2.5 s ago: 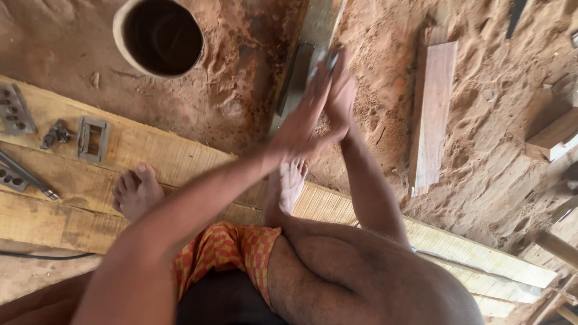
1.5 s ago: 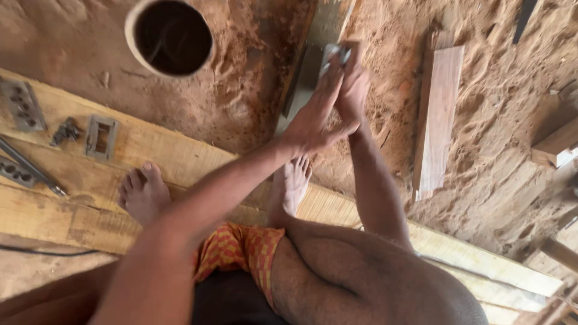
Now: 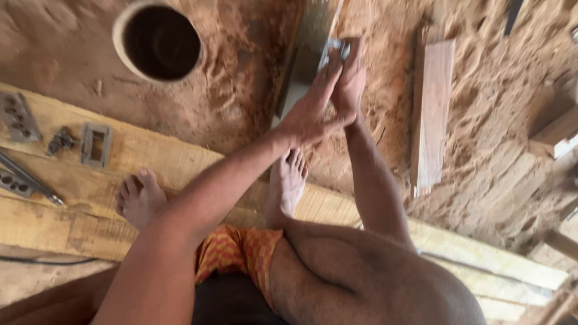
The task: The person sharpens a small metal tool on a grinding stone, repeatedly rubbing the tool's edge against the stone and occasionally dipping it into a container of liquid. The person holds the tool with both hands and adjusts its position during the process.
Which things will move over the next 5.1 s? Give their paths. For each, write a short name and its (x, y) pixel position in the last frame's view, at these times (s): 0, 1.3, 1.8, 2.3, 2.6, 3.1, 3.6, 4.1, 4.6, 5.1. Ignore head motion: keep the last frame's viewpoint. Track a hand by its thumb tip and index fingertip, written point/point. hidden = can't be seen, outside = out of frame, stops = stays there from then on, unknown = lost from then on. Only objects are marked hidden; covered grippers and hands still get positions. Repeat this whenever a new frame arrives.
small metal planer blade in sharpening holder: (334, 53) (301, 111) (300, 113) (301, 112) (333, 50) (334, 57) (334, 58) (335, 57) (333, 61) (329, 68)
left hand: (352, 120)/(333, 59) (332, 164)/(305, 104) (335, 171)/(307, 107) (337, 170)/(305, 111) (358, 119)/(334, 55) (356, 131)/(336, 67) (354, 131)/(336, 67) (352, 129)/(337, 67) (348, 130)/(334, 72) (339, 137)/(325, 78)
right hand: (334, 48)/(341, 30) (307, 96)/(310, 86) (305, 101)/(310, 91) (307, 99)/(313, 90) (325, 57)/(333, 48) (329, 54)/(336, 48) (330, 53)/(338, 45) (335, 53)/(342, 43) (333, 53)/(338, 47) (329, 62)/(331, 55)

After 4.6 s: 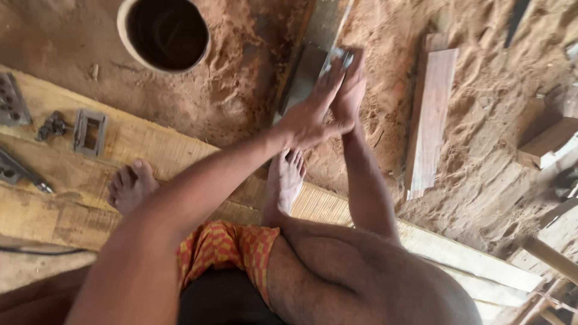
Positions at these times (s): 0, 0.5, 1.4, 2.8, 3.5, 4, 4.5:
small metal planer blade in sharpening holder: (338, 60) (333, 68) (301, 115) (333, 66) (364, 37) (325, 120) (314, 123)
left hand: (349, 132)/(337, 72) (339, 138)/(329, 78) (315, 174)/(304, 114) (339, 144)/(332, 75) (339, 104)/(363, 39) (316, 121)/(327, 118) (297, 122)/(305, 91)
right hand: (338, 53)/(342, 47) (333, 61)/(335, 54) (308, 97)/(310, 94) (332, 58)/(337, 53) (372, 16)/(380, 18) (345, 101)/(322, 97) (307, 137)/(320, 101)

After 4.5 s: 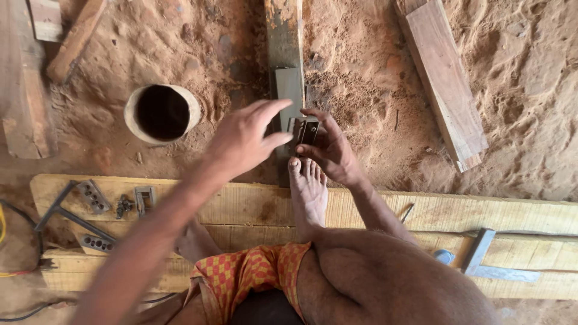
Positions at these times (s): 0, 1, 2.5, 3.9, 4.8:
small metal planer blade in sharpening holder: (304, 133) (292, 130) (295, 127) (315, 93) (311, 112)
left hand: (286, 139)/(285, 109) (56, 169)/(39, 124) (71, 203)/(58, 167) (293, 155)/(306, 116) (297, 165)/(302, 122)
right hand: (301, 149)/(304, 111) (291, 141)/(298, 107) (292, 141)/(300, 105) (311, 96)/(317, 72) (310, 101)/(311, 86)

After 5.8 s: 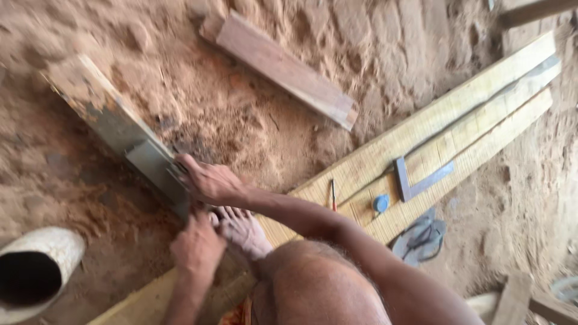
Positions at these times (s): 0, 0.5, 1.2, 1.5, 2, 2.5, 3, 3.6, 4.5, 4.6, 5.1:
small metal planer blade in sharpening holder: (187, 183) (186, 174) (168, 143) (200, 176) (201, 179) (201, 173) (200, 170) (202, 170) (164, 132) (187, 162) (186, 153)
left hand: (222, 222)/(193, 202) (222, 221)/(192, 192) (216, 192)/(195, 187) (235, 216)/(198, 188) (236, 219)/(201, 188) (236, 220)/(209, 192) (230, 206)/(206, 185) (230, 210)/(202, 187) (194, 184)/(187, 165) (207, 201)/(199, 181) (200, 197)/(201, 190)
right hand: (172, 171)/(171, 153) (173, 167)/(171, 154) (168, 134)/(168, 116) (194, 163)/(189, 148) (191, 166)/(183, 148) (190, 162)/(182, 149) (188, 153)/(183, 139) (189, 151)/(185, 133) (150, 133)/(140, 116) (172, 157)/(162, 140) (171, 145)/(162, 128)

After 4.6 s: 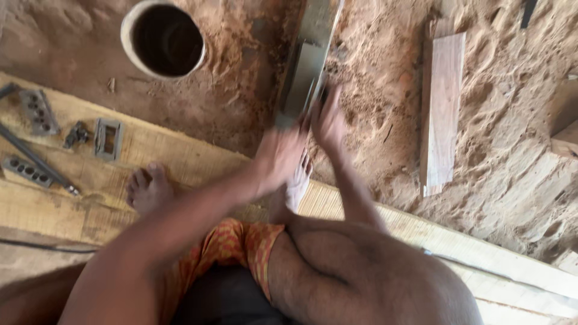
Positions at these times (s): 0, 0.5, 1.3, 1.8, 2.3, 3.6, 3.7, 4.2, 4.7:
small metal planer blade in sharpening holder: (316, 97) (321, 91) (323, 69) (320, 75) (315, 86) (277, 74) (279, 96) (314, 114) (308, 101)
left hand: (290, 136)/(299, 118) (288, 129)/(292, 124) (294, 125)/(290, 129) (290, 133)/(297, 105) (298, 131)/(294, 133) (273, 61)/(275, 48) (289, 74)/(294, 65) (311, 102)/(313, 94) (298, 100)/(297, 87)
right hand: (319, 85)/(324, 66) (326, 76)/(331, 59) (328, 58)/(338, 43) (324, 71)/(332, 58) (314, 78)/(333, 62) (313, 58)/(299, 43) (298, 74)/(282, 66) (310, 131)/(304, 103) (309, 112)/(300, 95)

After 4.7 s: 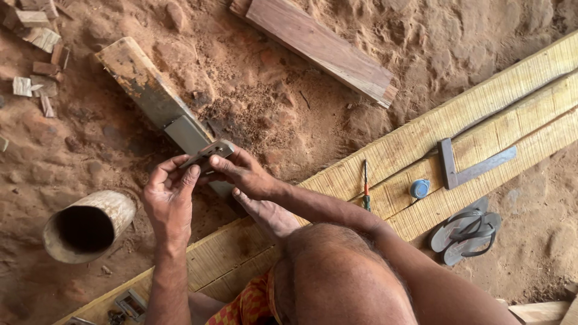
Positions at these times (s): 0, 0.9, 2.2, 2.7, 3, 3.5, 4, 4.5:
small metal planer blade in sharpening holder: (208, 157) (220, 151) (233, 143) (226, 150) (226, 151) (230, 154) (234, 148) (236, 148)
left hand: (196, 168)/(188, 160) (216, 167)/(206, 159) (233, 158)/(219, 152) (227, 166)/(215, 158) (227, 169)/(216, 162) (232, 169)/(218, 160) (237, 166)/(224, 156) (239, 165)/(226, 155)
right hand: (218, 162)/(205, 155) (219, 150)/(220, 127) (233, 135)/(227, 120) (225, 147)/(221, 126) (224, 150)/(220, 129) (240, 134)/(231, 130) (238, 133)/(228, 131) (241, 134)/(233, 127)

